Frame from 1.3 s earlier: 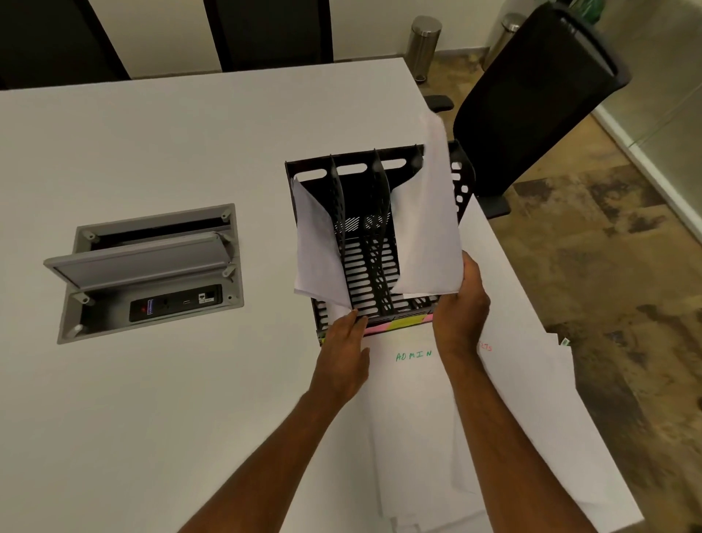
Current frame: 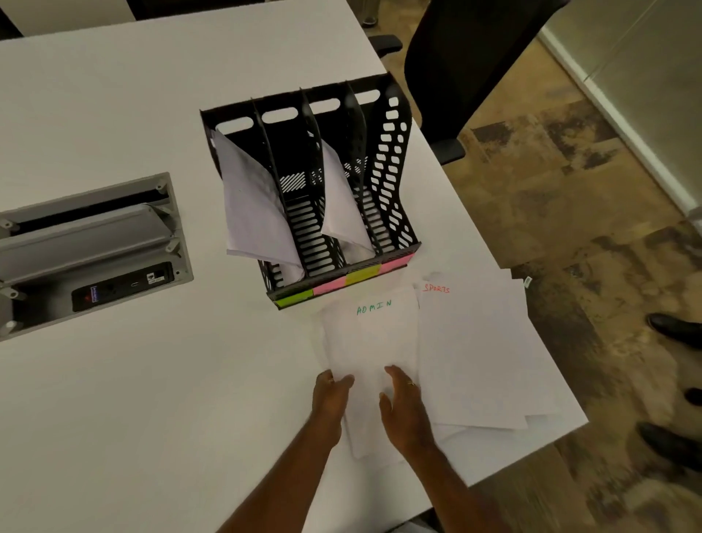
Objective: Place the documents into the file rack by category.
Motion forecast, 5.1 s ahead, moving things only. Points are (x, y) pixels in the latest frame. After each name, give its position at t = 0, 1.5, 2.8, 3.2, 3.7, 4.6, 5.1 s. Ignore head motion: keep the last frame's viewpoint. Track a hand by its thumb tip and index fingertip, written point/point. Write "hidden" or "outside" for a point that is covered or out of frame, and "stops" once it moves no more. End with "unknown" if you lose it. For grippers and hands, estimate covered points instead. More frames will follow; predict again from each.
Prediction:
paper stack with green ADMIN label: (373, 368) (351, 359) (377, 304) (468, 149) (383, 184) (397, 189) (379, 199)
left hand: (352, 378)/(349, 373) (299, 359)/(301, 341) (328, 310)/(332, 300) (342, 296)/(335, 263) (337, 309)/(332, 268) (340, 303)/(332, 265) (409, 352)/(396, 334)
right hand: (384, 392)/(388, 368) (387, 365)/(388, 344) (423, 325)/(426, 312) (477, 221)/(496, 204) (408, 216)/(411, 207) (419, 219)/(425, 214) (509, 334)/(533, 330)

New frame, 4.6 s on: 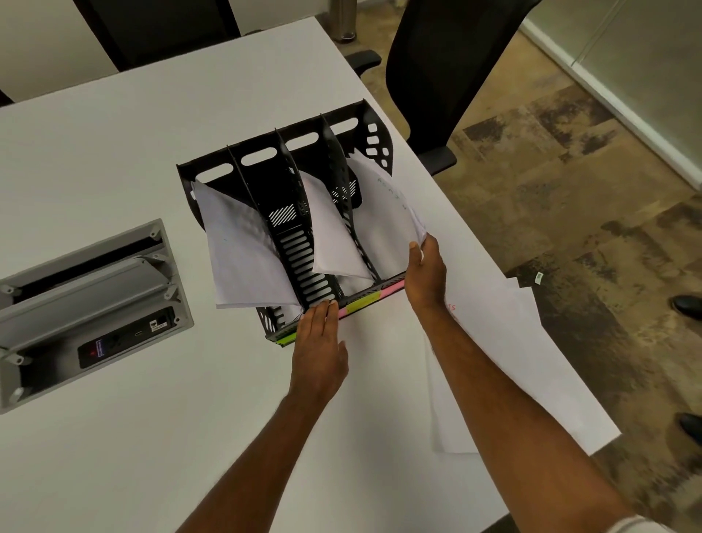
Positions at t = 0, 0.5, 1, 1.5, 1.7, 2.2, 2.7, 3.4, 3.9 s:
paper stack with green ADMIN label: (386, 214) (370, 227) (370, 227) (370, 227) (370, 227) (370, 227) (370, 227) (370, 227) hidden
paper stack with red SPORTS label: (516, 357) (492, 366) (477, 363) (454, 377) (445, 379) (471, 393) (438, 412) (386, 406) (293, 226)
left hand: (342, 339)/(329, 301) (419, 382)/(404, 362) (429, 366)/(416, 360) (405, 371)/(387, 367) (402, 380)/(394, 366) (398, 378)/(391, 348) (376, 389)/(377, 372) (342, 379)/(347, 369) (277, 350)/(278, 327)
right hand: (413, 243)/(419, 236) (523, 349)/(548, 343) (509, 362)/(537, 360) (469, 375)/(480, 371) (460, 383)/(460, 369) (472, 393)/(477, 376) (453, 397)/(455, 380) (433, 407)/(416, 384) (380, 282)/(383, 247)

